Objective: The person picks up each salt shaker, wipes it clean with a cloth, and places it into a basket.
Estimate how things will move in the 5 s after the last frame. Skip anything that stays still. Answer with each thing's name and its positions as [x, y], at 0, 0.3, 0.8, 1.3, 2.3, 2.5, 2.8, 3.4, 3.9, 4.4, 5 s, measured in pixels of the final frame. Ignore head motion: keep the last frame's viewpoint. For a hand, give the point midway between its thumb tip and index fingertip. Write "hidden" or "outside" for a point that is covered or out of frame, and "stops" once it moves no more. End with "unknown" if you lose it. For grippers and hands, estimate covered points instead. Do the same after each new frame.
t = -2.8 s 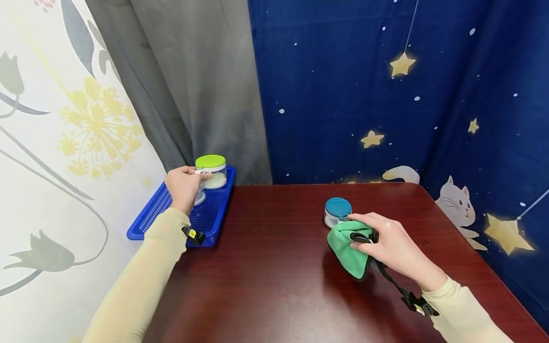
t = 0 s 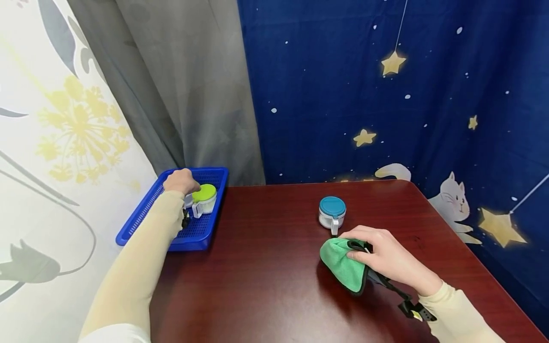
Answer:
teal-lidded salt shaker: [332, 212] [332, 212] [332, 212] [332, 212] [332, 212] [333, 211] [332, 214] [328, 217] [325, 219] [314, 220] [299, 219]
green cleaning cloth: [346, 265] [346, 266] [352, 267] [355, 265] [367, 265] [370, 266] [371, 268] [367, 261] [346, 244] [327, 241] [313, 255]
left hand: [190, 186] [212, 183] [261, 189] [292, 200] [335, 225] [332, 225] [328, 226] [318, 227] [314, 230] [305, 235] [288, 236]
right hand: [339, 248] [340, 248] [346, 250] [349, 247] [363, 248] [365, 249] [365, 251] [363, 245] [347, 231] [328, 231] [312, 250]

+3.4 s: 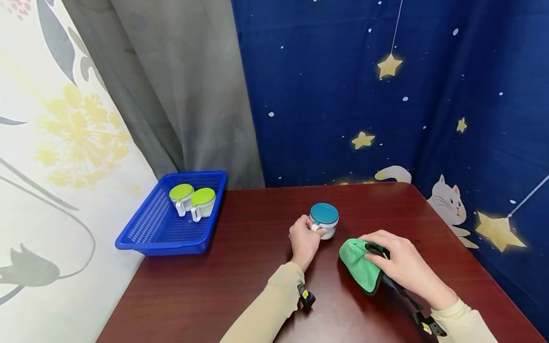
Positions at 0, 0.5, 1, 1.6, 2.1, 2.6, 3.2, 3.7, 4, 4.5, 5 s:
teal-lidded salt shaker: [324, 220] [319, 222] [307, 223] [291, 223] [285, 225] [284, 232] [283, 233] [284, 235] [283, 237] [285, 242] [287, 245]
green cleaning cloth: [363, 265] [341, 247] [322, 244] [308, 258] [302, 261] [306, 247] [305, 253] [308, 260] [308, 260] [314, 251] [316, 245]
left hand: [315, 230] [310, 233] [300, 238] [283, 239] [278, 243] [276, 248] [273, 249] [272, 249] [272, 251] [273, 255] [276, 260]
right hand: [358, 249] [342, 234] [323, 234] [307, 253] [304, 252] [309, 237] [309, 242] [311, 247] [311, 248] [314, 239] [315, 234]

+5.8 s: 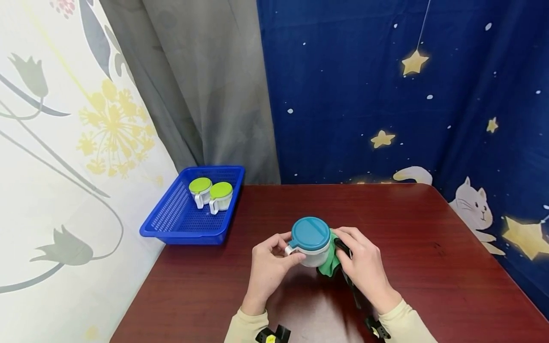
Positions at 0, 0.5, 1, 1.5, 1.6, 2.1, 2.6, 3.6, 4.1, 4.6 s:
teal-lidded salt shaker: [311, 241] [310, 241] [310, 243] [315, 244] [315, 244] [314, 247] [314, 250] [320, 261] [325, 266] [326, 268]
green cleaning cloth: [332, 255] [332, 254] [334, 249] [340, 238] [339, 239] [338, 245] [337, 266] [337, 238] [336, 240] [349, 266]
left hand: [293, 255] [292, 256] [292, 256] [296, 258] [296, 259] [294, 261] [292, 261] [297, 269] [299, 274] [299, 275]
right hand: [331, 240] [331, 239] [333, 237] [337, 229] [337, 230] [333, 233] [330, 247] [336, 230] [333, 238] [328, 251]

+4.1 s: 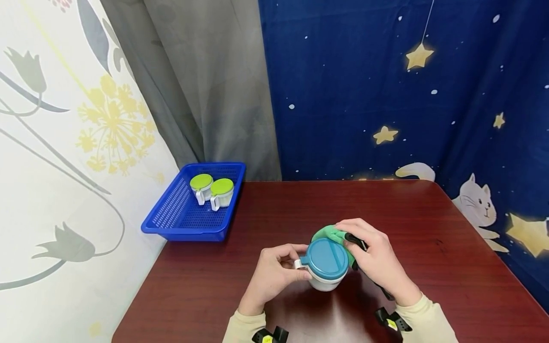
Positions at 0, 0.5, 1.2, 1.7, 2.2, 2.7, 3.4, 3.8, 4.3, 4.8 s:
teal-lidded salt shaker: [327, 264] [327, 265] [322, 267] [329, 287] [330, 298] [324, 285] [309, 248] [309, 243] stops
green cleaning cloth: [338, 237] [351, 264] [347, 260] [334, 252] [336, 264] [348, 272] [338, 264] [338, 259] [340, 237] [327, 236]
left hand: [301, 272] [301, 273] [296, 274] [301, 287] [302, 295] [296, 283] [288, 258] [291, 253] [293, 254] [296, 257]
right hand: [335, 235] [330, 249] [332, 247] [332, 247] [326, 264] [324, 261] [330, 246] [330, 241] [338, 234] [323, 245]

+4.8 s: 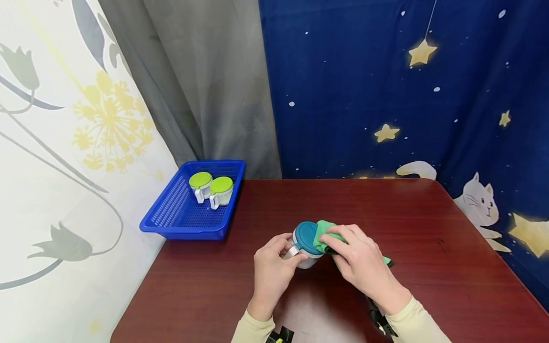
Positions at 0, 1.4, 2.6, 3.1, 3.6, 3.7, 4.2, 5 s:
teal-lidded salt shaker: [308, 244] [311, 249] [311, 252] [312, 252] [314, 253] [315, 253] [313, 257] [316, 261]
green cleaning cloth: [328, 236] [336, 243] [322, 250] [333, 246] [333, 244] [331, 243] [320, 250] [325, 249]
left hand: [296, 257] [299, 262] [299, 267] [298, 265] [301, 266] [302, 266] [302, 269] [305, 271]
right hand: [324, 246] [330, 239] [317, 253] [327, 240] [329, 240] [327, 241] [315, 253] [321, 246]

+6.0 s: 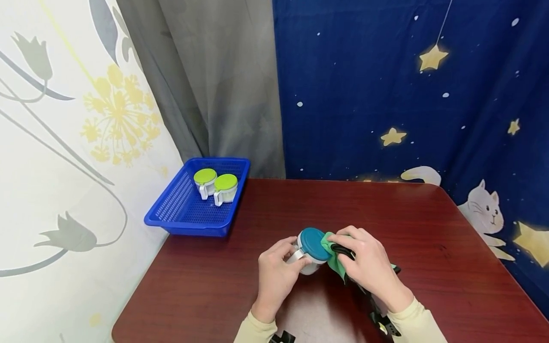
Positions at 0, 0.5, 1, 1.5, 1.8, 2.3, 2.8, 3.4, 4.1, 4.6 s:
teal-lidded salt shaker: [311, 251] [302, 243] [282, 224] [255, 204] [239, 196] [216, 190] [206, 200] [202, 204] stops
green cleaning cloth: [336, 254] [334, 259] [343, 261] [353, 258] [357, 258] [362, 258] [368, 259] [378, 258] stops
left hand: [301, 260] [289, 251] [264, 232] [239, 210] [222, 201] [203, 194] [193, 201] [188, 200] [185, 213] [184, 213]
right hand: [331, 246] [329, 247] [338, 248] [348, 245] [352, 243] [357, 243] [363, 244] [373, 243] [376, 243] [377, 239]

